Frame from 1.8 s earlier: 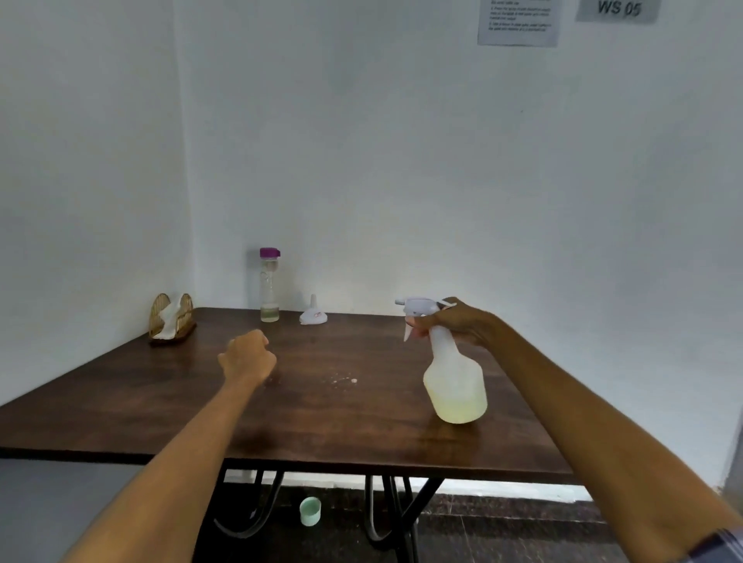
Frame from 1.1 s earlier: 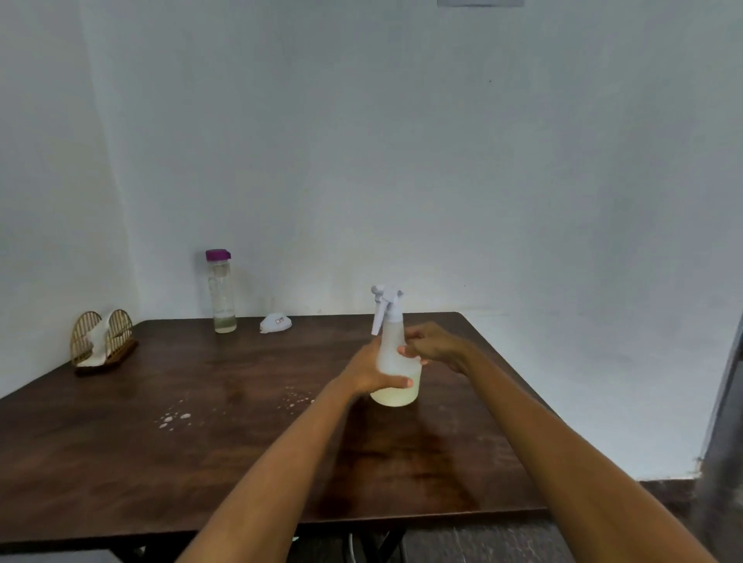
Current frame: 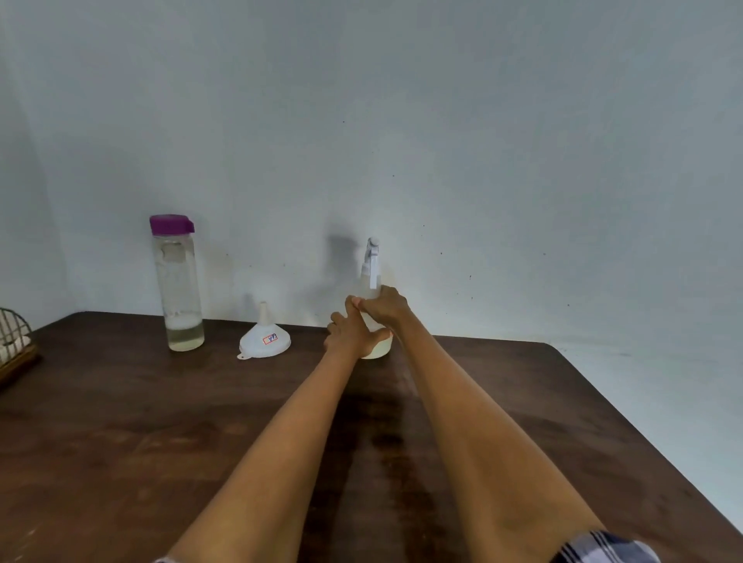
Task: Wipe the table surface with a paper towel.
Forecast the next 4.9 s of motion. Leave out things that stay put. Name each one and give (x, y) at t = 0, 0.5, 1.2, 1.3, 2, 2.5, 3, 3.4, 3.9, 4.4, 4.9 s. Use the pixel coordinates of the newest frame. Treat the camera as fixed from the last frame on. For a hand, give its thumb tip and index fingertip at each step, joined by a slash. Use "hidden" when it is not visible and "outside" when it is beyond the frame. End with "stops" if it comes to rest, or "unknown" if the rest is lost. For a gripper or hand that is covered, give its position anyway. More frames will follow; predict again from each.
left hand: (390, 331)/(349, 299) (298, 376)/(257, 332) outside outside outside outside outside outside outside outside outside
right hand: (347, 297)/(370, 297) (332, 355)/(379, 342) outside outside outside outside outside outside/(86, 545) outside unknown

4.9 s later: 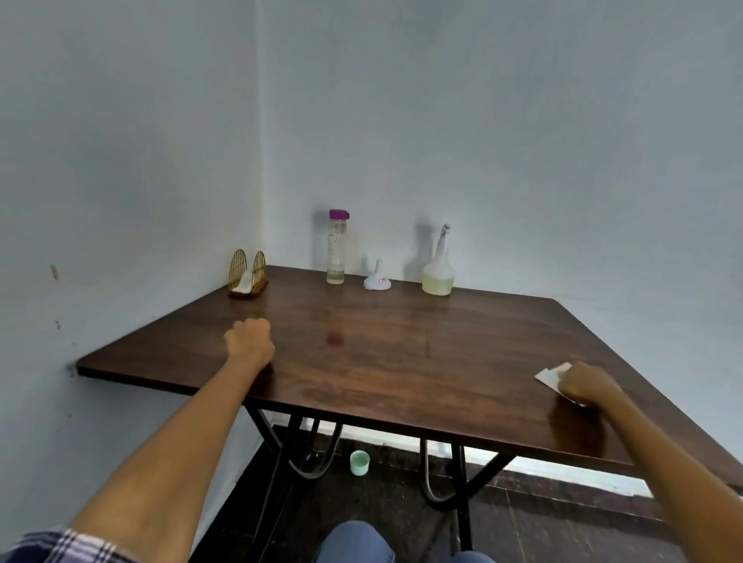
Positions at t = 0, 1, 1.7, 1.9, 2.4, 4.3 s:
white paper towel: (555, 378) (336, 322) (476, 318) (352, 304) (378, 303) hidden
left hand: (263, 338)/(258, 333) (235, 321)/(223, 322) (258, 309)/(239, 321) (255, 302)/(243, 317) (251, 302)/(242, 317) (200, 336)/(193, 334)
right hand: (558, 380)/(561, 381) (343, 327)/(344, 321) (476, 322)/(480, 331) (356, 308)/(356, 312) (384, 307)/(383, 307) unknown

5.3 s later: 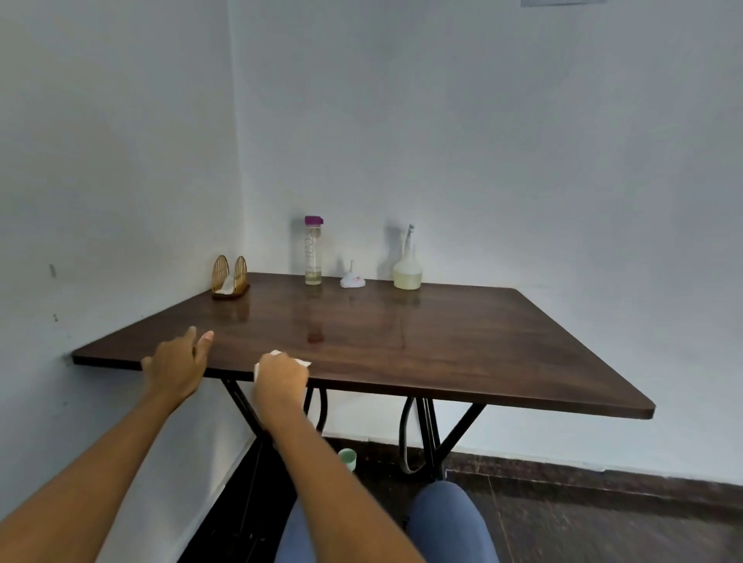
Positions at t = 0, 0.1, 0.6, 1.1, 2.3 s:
white paper towel: (276, 363) (308, 368) (331, 360) (474, 340) outside
left hand: (208, 335)/(190, 330) (224, 333)/(208, 332) (262, 320)/(248, 317) (280, 303)/(267, 310) outside
right hand: (273, 370)/(272, 368) (321, 362)/(318, 364) (342, 357)/(345, 356) (475, 343)/(482, 342) outside

